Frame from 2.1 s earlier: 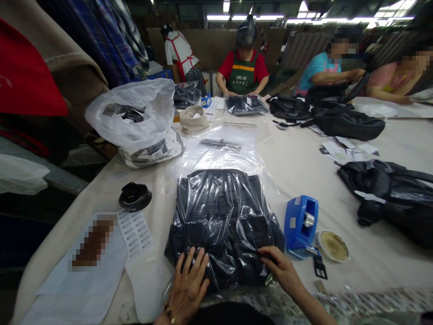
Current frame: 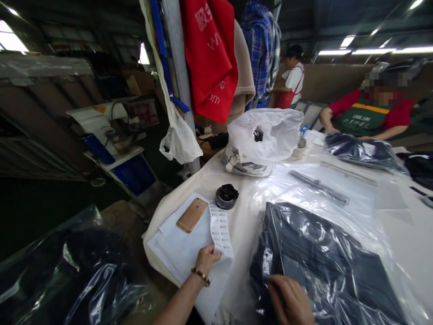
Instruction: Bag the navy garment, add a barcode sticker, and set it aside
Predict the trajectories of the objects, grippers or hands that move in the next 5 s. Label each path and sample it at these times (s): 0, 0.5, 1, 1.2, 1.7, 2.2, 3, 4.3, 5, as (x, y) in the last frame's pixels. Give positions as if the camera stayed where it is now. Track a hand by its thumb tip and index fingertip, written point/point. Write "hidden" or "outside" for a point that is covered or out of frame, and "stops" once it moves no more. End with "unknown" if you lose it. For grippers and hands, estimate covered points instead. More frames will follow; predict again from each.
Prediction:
white sheet of barcode stickers: (221, 244) (221, 234) (220, 233) (220, 233) (218, 241) stops
small white barcode sticker: hidden hidden hidden (223, 241) (230, 240) (248, 259) (322, 254) (320, 249) (318, 249)
left hand: (223, 255)/(224, 251) (222, 251)/(220, 253) (220, 252)/(220, 251) (219, 253)/(220, 250) (213, 244)/(210, 236) (246, 252)/(244, 261) (325, 254)/(319, 257) (317, 246)/(316, 246) (316, 247)/(314, 247)
right hand: (260, 283)/(258, 274) (221, 246)/(221, 243) (223, 239)/(222, 242) (225, 239)/(225, 242) (234, 246)/(233, 241) (259, 275)/(250, 264) (342, 310)/(327, 274) (340, 316)/(320, 275) (339, 316)/(319, 276)

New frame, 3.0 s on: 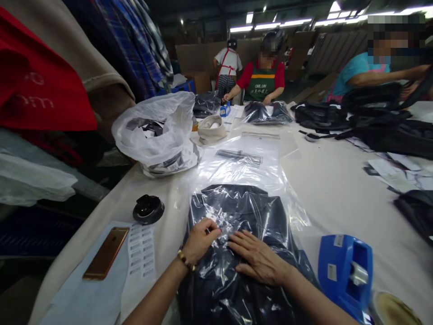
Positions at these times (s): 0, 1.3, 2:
small white barcode sticker: (218, 231) (237, 217) (237, 217)
left hand: (219, 229)/(217, 235) (235, 215)/(233, 217) (236, 216)/(233, 217)

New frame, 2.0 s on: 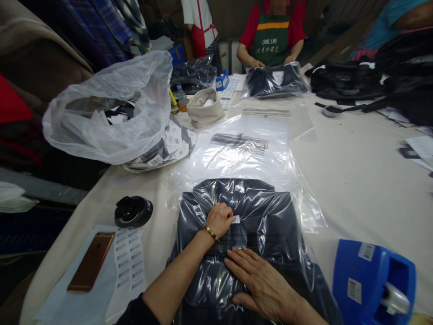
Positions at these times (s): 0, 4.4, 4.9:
navy garment in clear plastic bag: (245, 253) outside hidden
small white barcode sticker: (235, 219) outside hidden

